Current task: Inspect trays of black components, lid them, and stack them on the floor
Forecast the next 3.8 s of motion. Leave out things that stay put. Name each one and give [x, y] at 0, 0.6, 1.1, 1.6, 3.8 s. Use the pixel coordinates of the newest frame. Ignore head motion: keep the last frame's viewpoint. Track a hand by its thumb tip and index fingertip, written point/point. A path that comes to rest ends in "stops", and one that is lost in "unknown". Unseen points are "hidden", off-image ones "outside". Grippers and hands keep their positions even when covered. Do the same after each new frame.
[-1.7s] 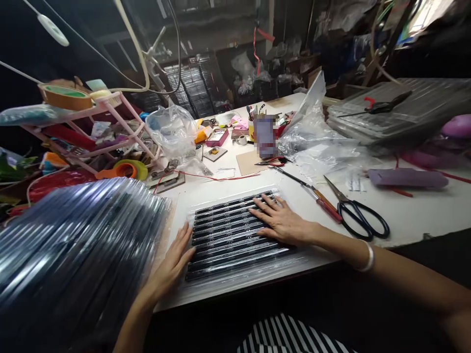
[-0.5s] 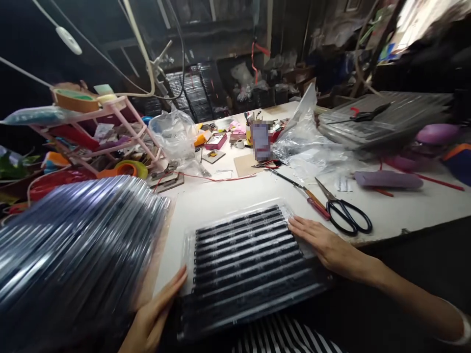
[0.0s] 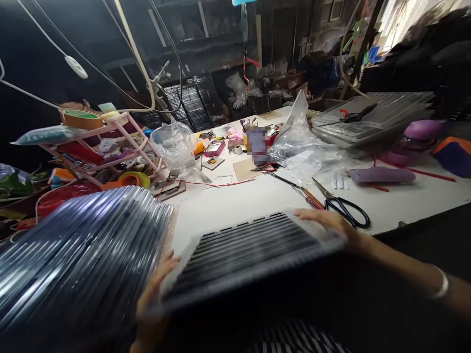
lidded clear tray of black components: [247, 255] [240, 242] [234, 241] [234, 241] [421, 301]
left hand: [170, 277]/[177, 256] [195, 230]/[191, 230] [220, 249]/[217, 221] [208, 241]/[205, 225] [393, 310]/[387, 312]
right hand: [306, 226]/[293, 218] [267, 211]/[270, 205] [242, 234]/[234, 217] [240, 237]/[235, 218] unknown

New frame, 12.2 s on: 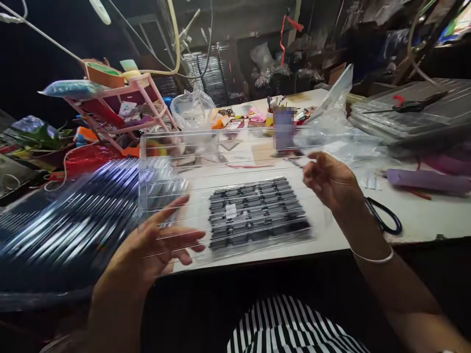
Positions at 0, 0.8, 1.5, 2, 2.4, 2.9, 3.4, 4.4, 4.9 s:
clear tray of black metal brackets: [254, 216] [254, 216] [254, 216] [254, 216] [254, 216] [255, 214] [251, 217] [256, 247] [257, 208]
clear ribbed plastic lid: [232, 184] [121, 192] [159, 179] stops
black pen: hidden [311, 168] [307, 167] [292, 169] [298, 167] stops
left hand: [148, 220]/[171, 203] [153, 216]/[157, 207] [202, 223]/[198, 216] unknown
right hand: [323, 150]/[312, 156] [233, 205]/[231, 208] [307, 170]/[310, 166] [293, 175]/[294, 170] [326, 189]/[325, 186] [312, 199]/[303, 192] [301, 219]/[299, 207] [321, 225]/[307, 220] [321, 209]/[297, 211]

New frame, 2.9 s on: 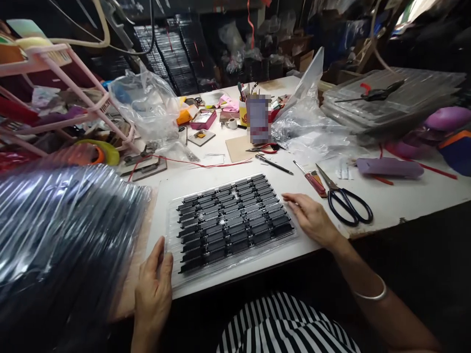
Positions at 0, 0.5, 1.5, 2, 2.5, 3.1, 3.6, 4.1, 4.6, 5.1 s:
clear tray of black metal brackets: [232, 226] [228, 231] [235, 269] [229, 230] [245, 249] [223, 248] [223, 247] [217, 254] [223, 248] [221, 248]
left hand: [170, 254]/[162, 239] [164, 256]/[160, 246] [136, 285]/[150, 263] [79, 194]/[129, 194] [131, 267]/[134, 232] [139, 263]/[147, 231] [144, 264]/[151, 229] [127, 273]/[134, 234] [147, 253]/[158, 230] [146, 251]/[158, 228]
right hand: [291, 200]/[283, 193] [282, 225]/[279, 211] [303, 232]/[288, 225] [302, 213]/[278, 215] [302, 201]/[278, 206] [293, 196]/[270, 198] [288, 216]/[271, 194] [274, 226]/[267, 197] [290, 212]/[278, 209] [302, 238]/[291, 235]

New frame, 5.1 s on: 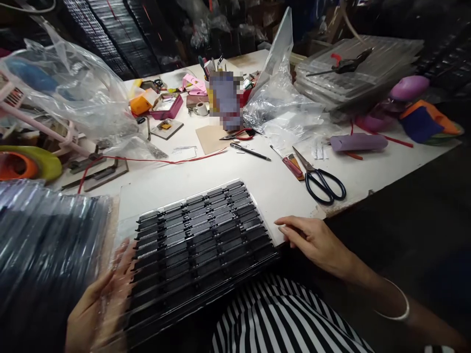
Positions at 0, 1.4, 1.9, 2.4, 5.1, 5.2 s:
clear tray of black metal brackets: [197, 253] [197, 254] [217, 279] [231, 280] [213, 249] [213, 249]
right hand: [280, 228]/[271, 226] [269, 213]/[259, 210] [306, 242]/[294, 221] [291, 204]/[276, 201] [262, 214]/[263, 201] [261, 207]/[257, 203]

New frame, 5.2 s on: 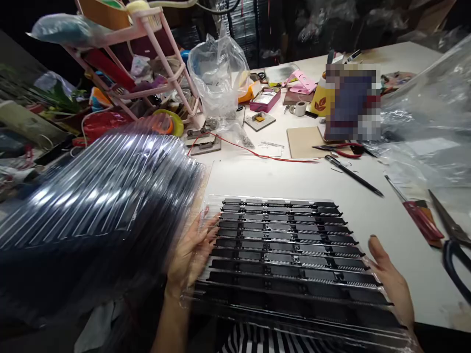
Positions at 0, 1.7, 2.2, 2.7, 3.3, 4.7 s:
clear tray of black metal brackets: [286, 260] [271, 246] [270, 245] [272, 246] [274, 246] [283, 251]
left hand: [209, 230]/[208, 208] [186, 224]/[204, 213] [203, 230]/[205, 208] [203, 229]/[205, 212] [210, 233]/[208, 213] [206, 230]/[211, 218]
right hand: [356, 247]/[351, 239] [355, 235]/[342, 221] [354, 236]/[337, 217] [357, 235]/[342, 213] [355, 235]/[336, 222] [350, 241]/[353, 238]

